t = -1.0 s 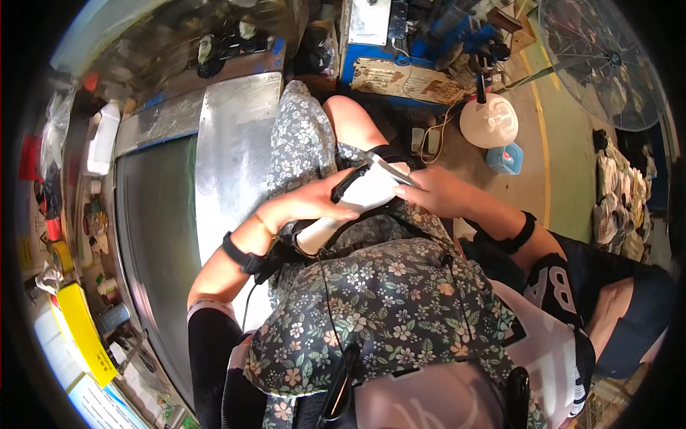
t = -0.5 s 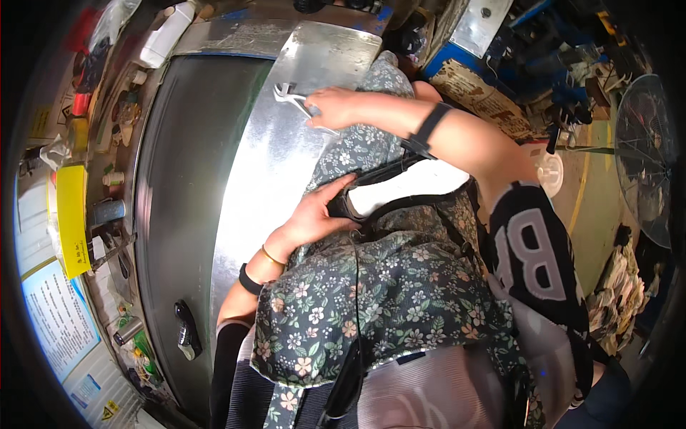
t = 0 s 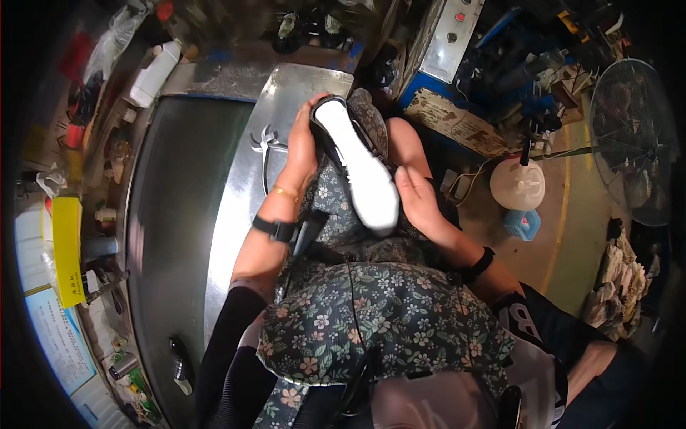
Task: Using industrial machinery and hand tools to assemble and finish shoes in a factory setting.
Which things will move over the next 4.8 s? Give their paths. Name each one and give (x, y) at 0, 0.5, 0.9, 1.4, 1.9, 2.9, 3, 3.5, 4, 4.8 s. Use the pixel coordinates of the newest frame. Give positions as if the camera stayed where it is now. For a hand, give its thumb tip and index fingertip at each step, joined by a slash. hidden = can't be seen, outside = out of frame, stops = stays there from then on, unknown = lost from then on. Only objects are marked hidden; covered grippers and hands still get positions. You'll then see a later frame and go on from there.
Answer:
black shoe with white insole: (357, 163) (355, 184) (318, 188) (416, 150) (588, 64) (577, 55) (576, 51) (580, 42) (583, 37) (587, 39)
left hand: (309, 110)/(331, 103) (341, 102)/(350, 110) (279, 124)/(294, 125) (325, 165)/(330, 158) (348, 183)/(353, 184) (341, 179)/(346, 180) (340, 179)/(345, 180) (337, 178)/(342, 178) (337, 174)/(341, 175) unknown
right hand: (404, 164)/(395, 179) (351, 105)/(355, 108) (329, 186)/(331, 154) (442, 180)/(427, 139) (575, 88)/(587, 69) (556, 69)/(568, 55) (558, 65)/(567, 50) (567, 53)/(571, 36) (574, 53)/(574, 35) (576, 52)/(579, 36)

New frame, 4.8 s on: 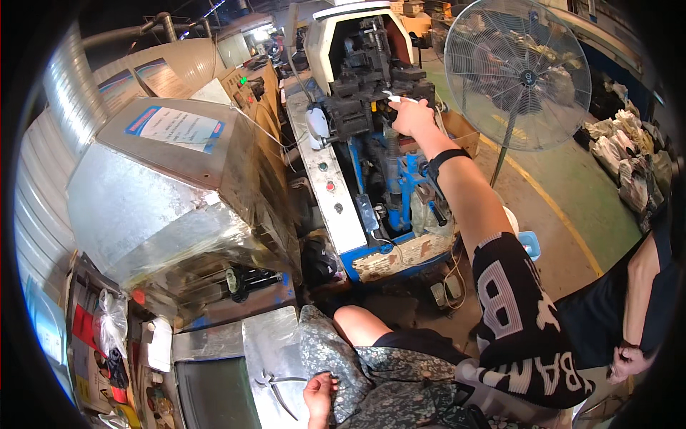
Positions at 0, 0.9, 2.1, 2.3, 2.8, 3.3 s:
black shoe with white insole: (397, 101) (394, 104) (411, 136) (413, 137) (404, 169) (324, 369)
right hand: (400, 126)/(392, 105) (392, 117)/(409, 100) (414, 172)/(424, 137) (414, 172)/(424, 135) (430, 218)/(440, 171) (382, 343)/(369, 324)

